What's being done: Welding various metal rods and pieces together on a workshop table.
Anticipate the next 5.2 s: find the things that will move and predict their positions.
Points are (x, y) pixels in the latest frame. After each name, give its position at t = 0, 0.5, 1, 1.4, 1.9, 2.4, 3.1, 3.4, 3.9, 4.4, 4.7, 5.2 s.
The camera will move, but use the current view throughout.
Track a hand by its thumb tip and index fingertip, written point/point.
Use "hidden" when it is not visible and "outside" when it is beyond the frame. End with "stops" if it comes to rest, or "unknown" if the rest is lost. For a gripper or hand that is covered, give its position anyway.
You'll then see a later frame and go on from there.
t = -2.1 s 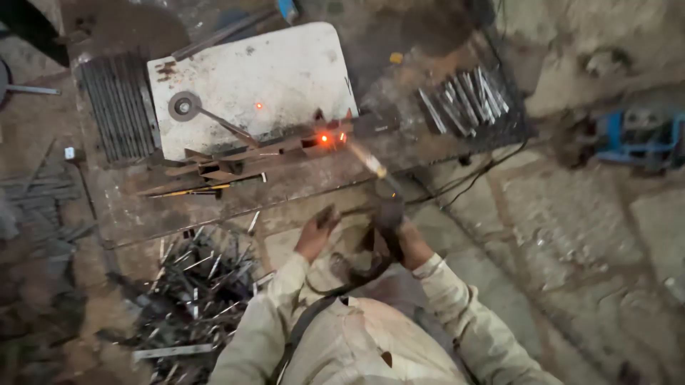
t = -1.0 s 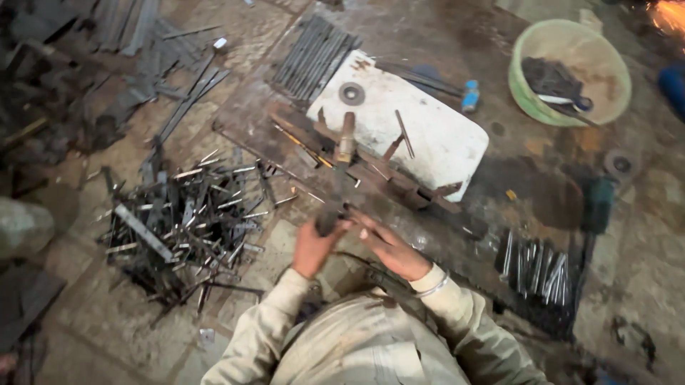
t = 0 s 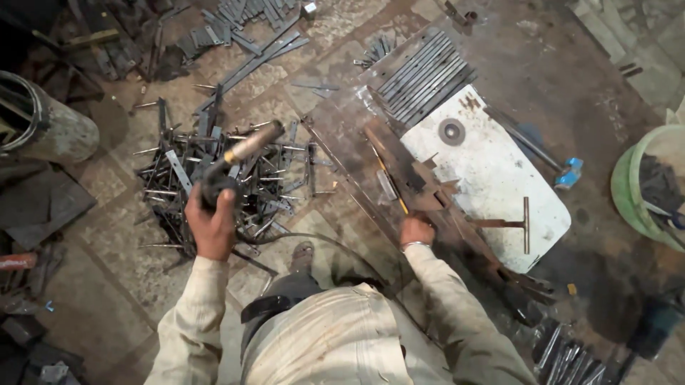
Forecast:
welding torch: (223, 171) (241, 162) (335, 181) (346, 192) (350, 194) (343, 195) (350, 197) (351, 198) (354, 196) (351, 198) (343, 188) (357, 196)
yellow screwdriver with green handle: (398, 198) (433, 226) (445, 242) (423, 216) (425, 214) (441, 213) (432, 205) (436, 197) (441, 194) (447, 195) (381, 206) (469, 214)
left hand: (228, 190)/(218, 173) (232, 158)/(244, 171) (329, 169)/(338, 185) (339, 178)/(346, 192) (342, 187)/(348, 200) (335, 190)/(335, 203) (344, 187)/(356, 197) (344, 187)/(354, 203) (344, 185)/(357, 198) (344, 191)/(353, 211) (337, 176)/(346, 203) (345, 187)/(354, 196)
right hand: (411, 217)/(415, 215) (433, 253)/(443, 247) (446, 252)/(445, 246) (442, 243)/(432, 216) (445, 241)/(429, 208) (459, 238)/(431, 209) (445, 222)/(432, 199) (456, 213)/(429, 192) (446, 201)/(426, 187) (443, 200)/(448, 192) (387, 214)/(385, 210) (475, 225)/(468, 202)

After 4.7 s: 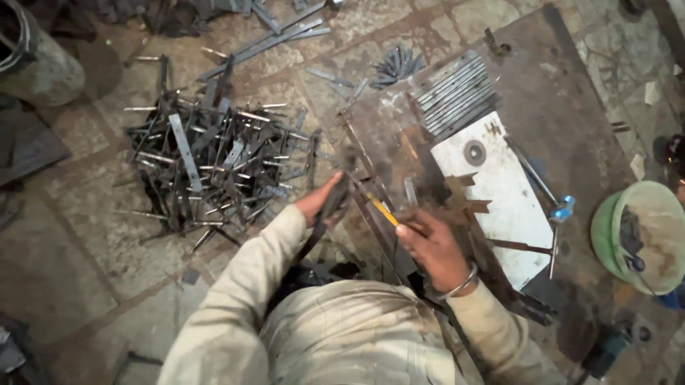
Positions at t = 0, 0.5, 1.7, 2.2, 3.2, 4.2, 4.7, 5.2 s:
welding torch: (342, 187) (356, 197) (321, 175) (339, 205) (347, 197) (342, 210) (344, 209) (340, 203)
yellow screwdriver with green handle: (398, 225) (503, 251) (592, 257) (526, 274) (482, 270) (461, 274) (455, 269) (447, 252)
left hand: (338, 175)/(344, 203) (346, 187)/(352, 195) (313, 178)/(305, 184) (327, 194)/(337, 201) (340, 198)/(339, 217) (332, 200)/(344, 214) (335, 200)/(342, 216) (331, 196)/(340, 215)
right hand: (402, 232)/(398, 224) (508, 263)/(504, 238) (568, 247)/(561, 235) (532, 287)/(533, 263) (505, 289)/(488, 268) (466, 281)/(467, 264) (465, 285)/(462, 269) (449, 263)/(451, 249)

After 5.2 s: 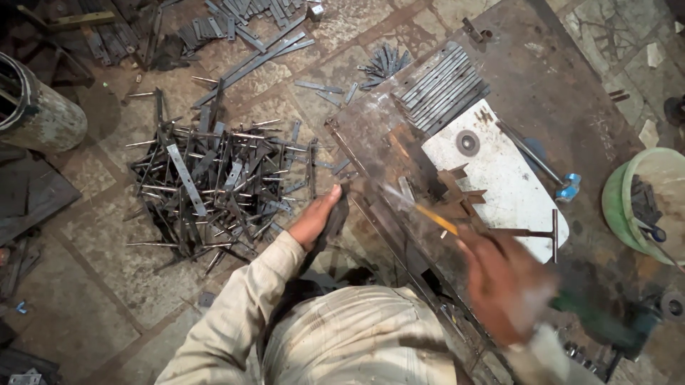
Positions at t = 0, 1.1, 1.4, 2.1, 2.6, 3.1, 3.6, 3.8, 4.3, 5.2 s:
welding torch: (345, 197) (354, 196) (350, 195) (346, 190) (350, 191) (338, 165) (346, 194) (349, 195) (353, 195) (340, 208)
yellow screwdriver with green handle: (460, 232) (465, 247) (465, 239) (476, 233) (479, 247) (446, 193) (484, 242) (503, 260) (494, 253) (467, 236)
left hand: (335, 189)/(344, 209) (344, 185)/(354, 193) (338, 188)/(343, 208) (332, 178)/(346, 189) (338, 183)/(343, 204) (333, 173)/(338, 181) (332, 185)/(341, 193) (335, 187)/(343, 196) (342, 192)/(348, 201) (340, 198)/(331, 209)
right hand: (463, 244)/(465, 229) (472, 259)/(470, 233) (479, 260)/(472, 231) (485, 238)/(486, 217) (491, 264)/(487, 239) (449, 208)/(453, 190) (490, 251)/(489, 230) (511, 266)/(512, 243) (504, 267)/(497, 241) (464, 242)/(471, 248)

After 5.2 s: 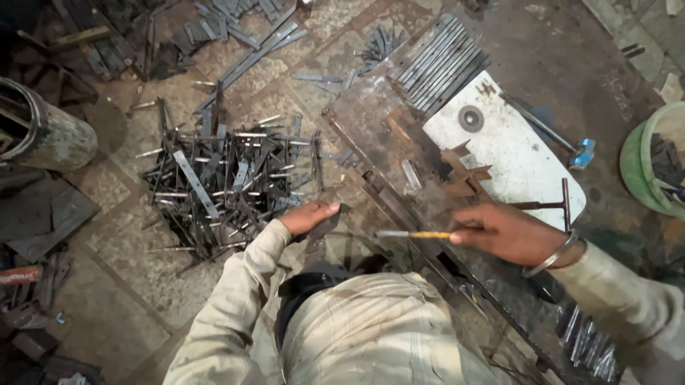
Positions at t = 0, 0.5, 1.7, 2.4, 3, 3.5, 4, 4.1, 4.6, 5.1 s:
welding torch: (336, 217) (341, 230) (338, 187) (323, 172) (344, 196) (348, 193) (351, 189) (351, 190) (345, 174) (347, 189)
yellow screwdriver with green handle: (455, 235) (476, 266) (443, 209) (446, 185) (451, 212) (449, 206) (445, 203) (442, 203) (432, 181) (459, 220)
left hand: (333, 208)/(329, 219) (341, 225)/(326, 235) (332, 180)/(333, 190) (315, 165)/(330, 197) (344, 179)/(356, 187) (346, 178)/(357, 187) (344, 178)/(354, 192) (344, 180)/(353, 191) (344, 165)/(353, 198) (342, 164)/(354, 177)
right hand: (452, 242)/(461, 247) (471, 278)/(471, 276) (464, 223)/(435, 195) (452, 191)/(442, 190) (453, 227)/(454, 203) (468, 229)/(444, 194) (454, 214)/(454, 200) (454, 214)/(444, 198) (432, 192)/(429, 190) (461, 230)/(457, 226)

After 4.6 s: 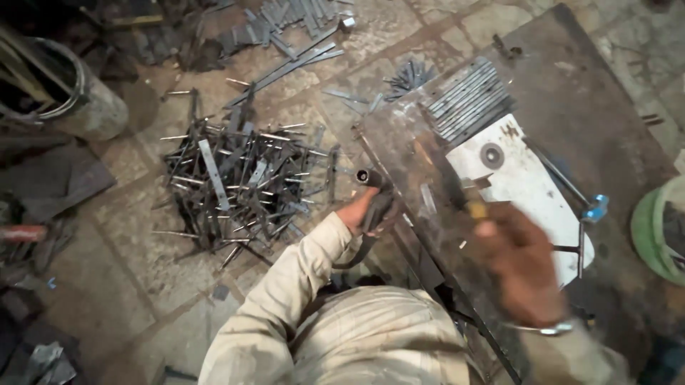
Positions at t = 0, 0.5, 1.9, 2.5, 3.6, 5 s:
welding torch: (378, 192) (378, 208) (325, 198) (514, 226) hidden outside
yellow screwdriver with green handle: (482, 216) (499, 255) (437, 156) (461, 176) stops
left hand: (379, 183)/(384, 218) (376, 182)/(386, 196) (330, 214)/(318, 210) (507, 245)/(496, 227) (568, 359)/(557, 342) (571, 384)/(571, 379)
right hand: (481, 228)/(476, 224) (505, 269)/(499, 263) (450, 192)/(457, 175) (429, 259)/(441, 232) unknown

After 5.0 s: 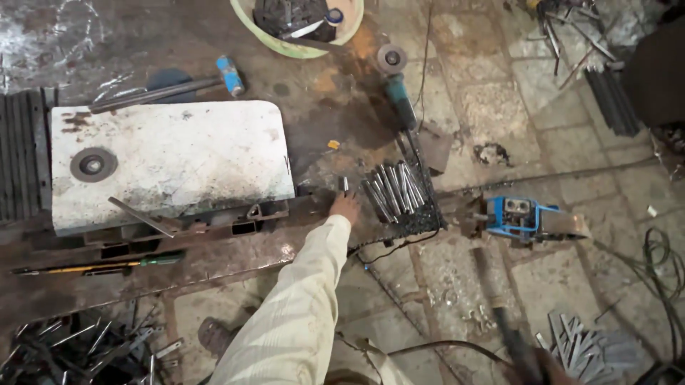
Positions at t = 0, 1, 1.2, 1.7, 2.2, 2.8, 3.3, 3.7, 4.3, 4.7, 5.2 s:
welding torch: (503, 321) (402, 258) (372, 309) (321, 354) outside outside outside outside outside outside (272, 304)
short steel rod: (345, 186) outside outside outside outside (86, 365) (74, 363) (73, 362) hidden hidden hidden
left hand: (355, 211)/(355, 206) outside outside outside outside (69, 373)/(94, 355) (75, 375)/(77, 358) (78, 371)/(73, 356) (79, 341)/(69, 337) (88, 333)/(95, 320) (97, 345)/(104, 312)
right hand: (499, 363)/(519, 350) (394, 329)/(404, 325) (357, 360)/(367, 363) (313, 383)/outside outside outside outside outside outside outside (265, 303)/(267, 303)

